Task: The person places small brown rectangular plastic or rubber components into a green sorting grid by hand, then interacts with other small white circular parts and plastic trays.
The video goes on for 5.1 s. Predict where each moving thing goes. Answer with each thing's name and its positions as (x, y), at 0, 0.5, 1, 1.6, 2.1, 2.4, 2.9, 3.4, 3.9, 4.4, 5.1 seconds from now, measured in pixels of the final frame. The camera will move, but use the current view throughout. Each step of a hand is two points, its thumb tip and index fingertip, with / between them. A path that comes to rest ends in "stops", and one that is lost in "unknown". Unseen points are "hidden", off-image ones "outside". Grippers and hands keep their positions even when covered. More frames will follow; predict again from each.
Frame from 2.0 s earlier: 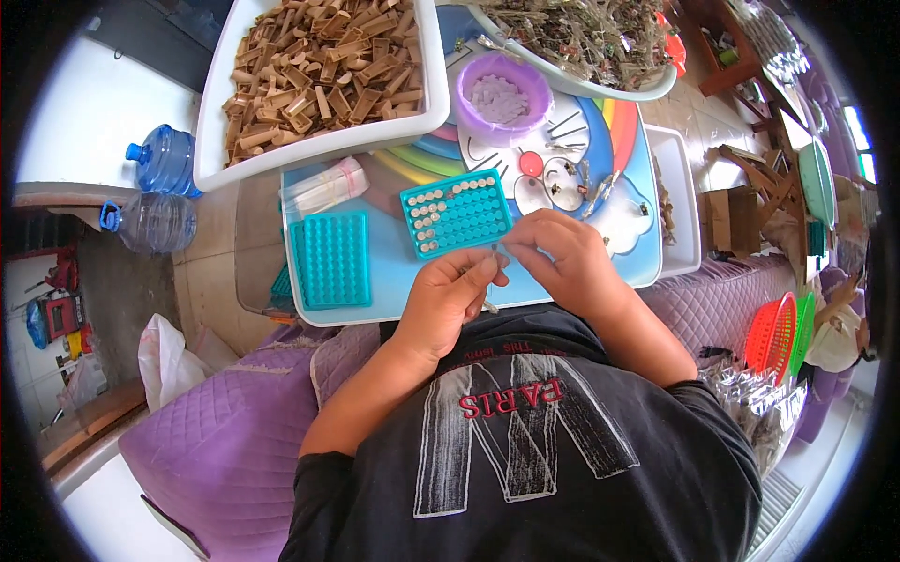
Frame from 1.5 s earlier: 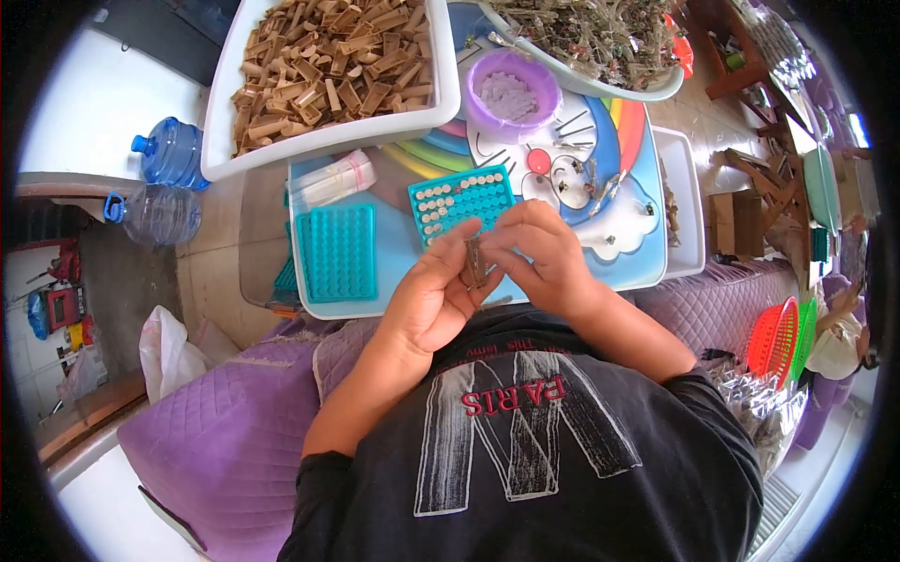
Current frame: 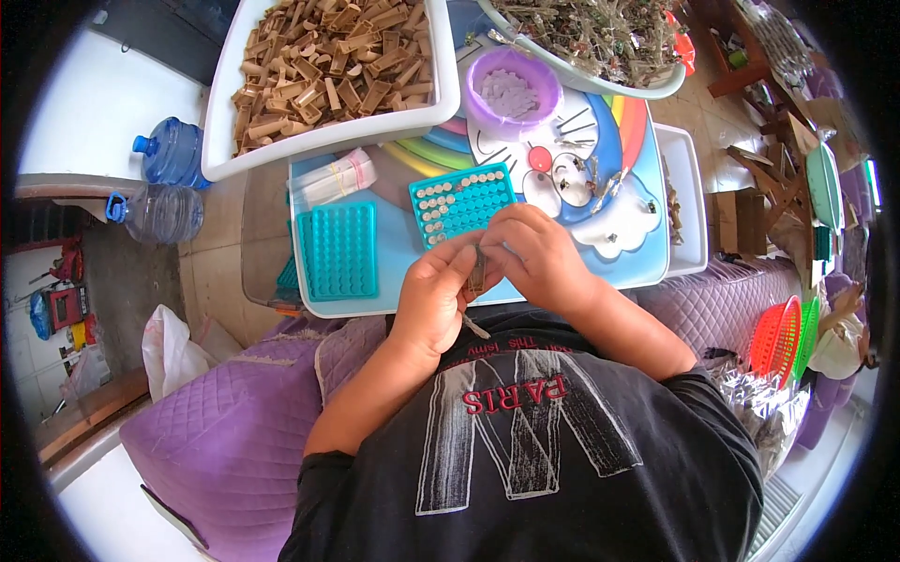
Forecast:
brown plastic casing half: (475, 270) (473, 268) (459, 245) (457, 248) (454, 254) (462, 251) (469, 258) stops
silver button battery: (501, 174) (501, 174) (501, 174) (501, 174) (501, 174) (501, 174) (467, 242) (461, 237) hidden hidden hidden
silver button battery: (492, 176) (492, 176) (492, 176) (492, 176) (492, 176) (492, 176) (492, 176) (492, 175) (463, 242) (461, 240) hidden
silver button battery: (484, 177) (484, 177) (484, 177) (484, 177) (484, 177) (484, 177) (484, 177) (484, 177) (484, 177) (483, 177) (467, 239)
left hand: (467, 244)/(487, 234) (463, 241)/(481, 232) (445, 232)/(451, 218) (450, 242)/(455, 229) (442, 244)/(448, 230) (448, 243)/(459, 230) (458, 247)/(469, 233) (453, 245)/(463, 232) (453, 246)/(464, 232) (452, 243)/(462, 231) (459, 242)/(470, 233)
right hand: (493, 249)/(492, 240) (485, 261)/(486, 236) (482, 278)/(489, 268) (477, 285)/(476, 275) (509, 195)/(503, 187) (506, 176)/(507, 173) (482, 251)/(481, 243) (498, 178)/(497, 172) (482, 245)/(478, 236) (493, 187)/(490, 178) (484, 244)/(482, 233)

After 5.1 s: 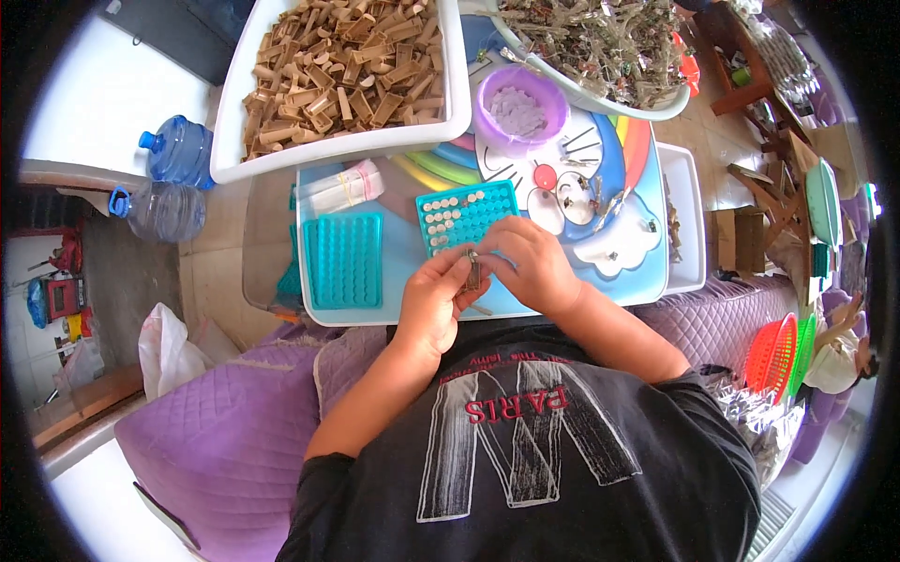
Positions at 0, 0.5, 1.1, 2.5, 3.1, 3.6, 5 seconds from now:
brown plastic casing half: (472, 270) (476, 275) (455, 272) (464, 269) (472, 271) (486, 276) (493, 282)
brown plastic casing cover: hidden hidden hidden (540, 267) (562, 247) (506, 271) (498, 282)
left hand: (463, 257)/(474, 248) (466, 261)/(478, 252) (447, 255)/(459, 250) (456, 252)/(465, 243) (465, 255)/(472, 248) (474, 259)/(486, 250) (483, 270)/(502, 252)
right hand: (488, 259)/(487, 248) (487, 262)/(487, 255) (490, 235)/(477, 220) (551, 265)/(540, 255) (553, 265)/(569, 228) (503, 285)/(511, 241) (505, 308)/(500, 248)

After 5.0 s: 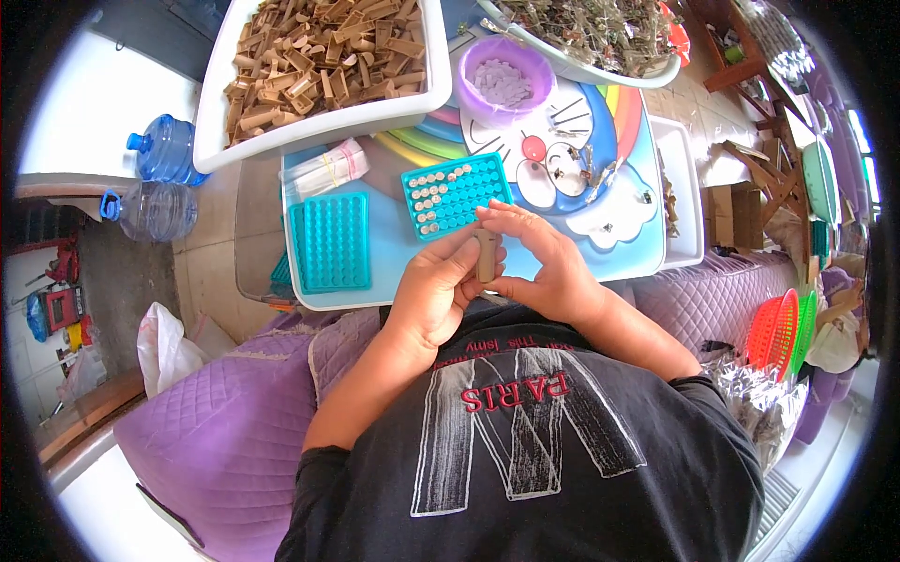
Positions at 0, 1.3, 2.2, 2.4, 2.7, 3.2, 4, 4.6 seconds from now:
brown plastic casing half: (482, 256) (492, 242) (498, 277) (498, 274) (498, 264) (470, 253) (465, 247) (474, 251)
brown plastic casing cover: (488, 256) (494, 240) (498, 277) (498, 274) (498, 264) (470, 253) (465, 247) (474, 251)
left hand: (471, 243)/(491, 225) (483, 256)/(474, 249) (492, 251)/(515, 256) (491, 252)/(515, 256) (486, 247)/(509, 250) (452, 232)/(478, 227) (443, 229)/(472, 225) (450, 231)/(480, 228)
right hand: (496, 283)/(487, 219) (507, 242)/(502, 223) (510, 269)/(502, 248) (507, 268)/(500, 244) (506, 262)/(500, 237) (544, 119)/(544, 114) (505, 85)/(506, 76) (500, 245)/(504, 235)

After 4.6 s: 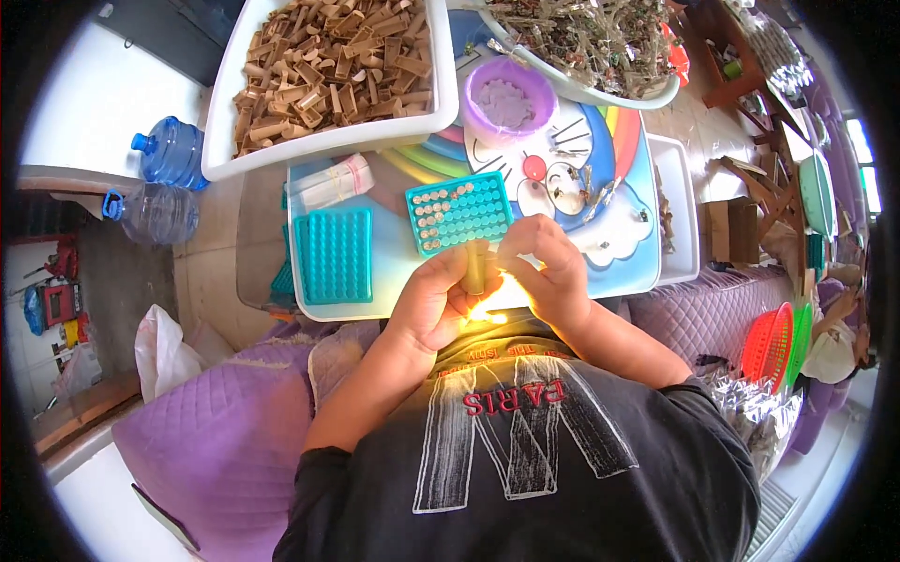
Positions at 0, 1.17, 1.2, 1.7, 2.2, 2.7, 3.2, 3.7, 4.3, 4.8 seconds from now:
brown plastic casing half: (475, 267) (483, 268) (483, 268) (482, 269) (478, 262) (544, 259) hidden hidden hidden hidden
brown plastic casing cover: (475, 267) (483, 268) (483, 268) (482, 269) (478, 262) (544, 259) hidden hidden hidden hidden
left hand: (453, 247)/(482, 245) (465, 249)/(492, 246) (463, 249)/(492, 247) (466, 250)/(491, 250) (481, 259)/(490, 244) (512, 282)/(492, 223) (273, 159)/(267, 141) (374, 43)/(359, 55) (324, 49)/(329, 60) (238, 61)/(236, 57)
right hand: (501, 262)/(505, 253) (502, 260)/(504, 252) (502, 260)/(504, 252) (498, 264)/(499, 257) (500, 259)/(499, 250) (563, 249)/(553, 234) (704, 217)/(701, 218) (698, 164)/(699, 155) (570, 209)/(566, 198) (504, 279)/(505, 276)

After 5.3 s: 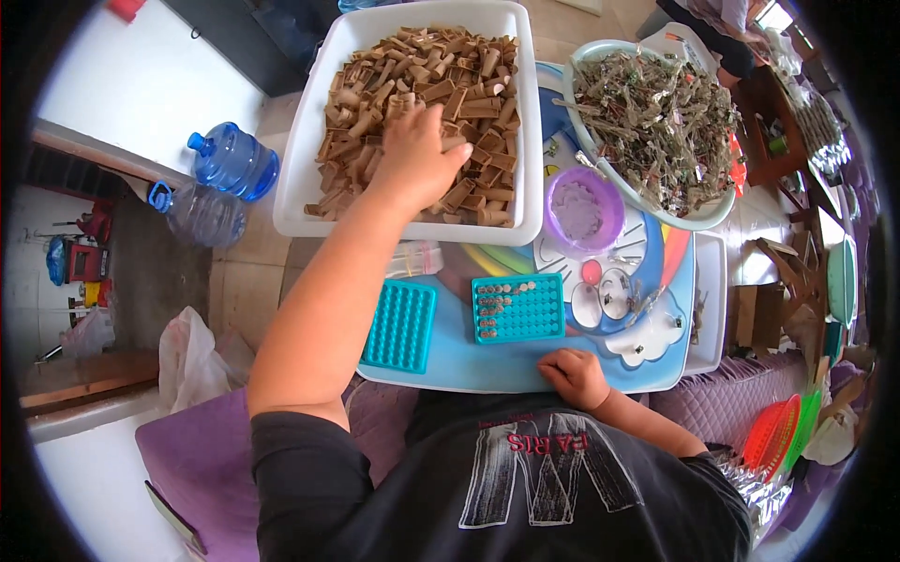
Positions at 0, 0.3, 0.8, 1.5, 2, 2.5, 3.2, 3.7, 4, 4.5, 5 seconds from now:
brown plastic casing half: hidden hidden hidden (528, 350) (495, 342) (491, 343) (492, 343) (490, 342) (487, 343) (500, 343) (497, 358)
clear LED strip with metal contacts: hidden hidden hidden hidden hidden (636, 306) (636, 306) (625, 315) (623, 340) (607, 382) (607, 382)
left hand: (462, 140)/(437, 103) (403, 70)/(403, 64) (404, 70)/(390, 74) (528, 362)/(529, 338) (488, 336)/(496, 325) (486, 331)/(492, 322) (485, 330)/(491, 323) (483, 328)/(490, 322) (480, 330)/(488, 322) (492, 335)/(504, 324) (500, 338)/(513, 337)
right hand: (543, 370)/(546, 365) (544, 373)/(546, 367) (544, 375)/(546, 370) (541, 351)/(539, 356) (684, 302)/(684, 297) (687, 294)/(694, 289) (648, 303)/(656, 300) (640, 300)/(645, 293) (635, 312)/(635, 301) (620, 340)/(632, 328) (626, 342)/(630, 327)

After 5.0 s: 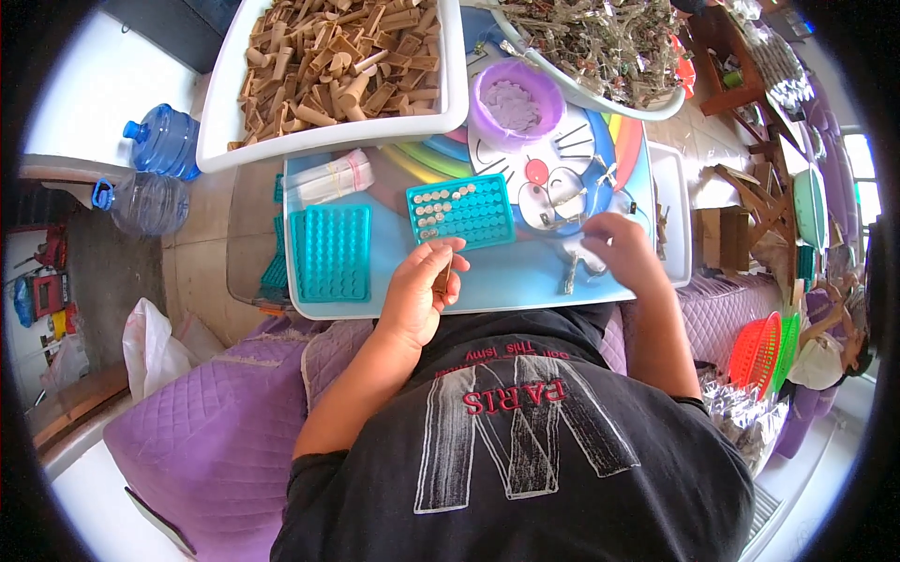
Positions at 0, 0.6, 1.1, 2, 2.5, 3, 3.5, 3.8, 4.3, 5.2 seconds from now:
clear LED strip with metal contacts: (567, 205) (577, 164) (574, 154) (597, 165) (593, 192) (575, 190) (607, 184) (554, 222) (524, 235) (521, 241)
left hand: (443, 249)/(458, 248) (451, 254)/(457, 262) (449, 252)/(456, 262) (454, 253)/(463, 259) (489, 254)/(487, 249) (548, 213)/(543, 218) (540, 185)/(547, 191) (545, 212)/(548, 216) (518, 235)/(517, 233) (513, 242)/(522, 226)
right hand: (586, 245)/(588, 229) (596, 185)/(595, 169) (580, 161)/(581, 149) (614, 141)/(605, 138) (606, 156)/(596, 154) (578, 183)/(563, 184) (616, 188)/(603, 193) (556, 230)/(552, 240) (528, 252)/(531, 253) (531, 253)/(538, 245)

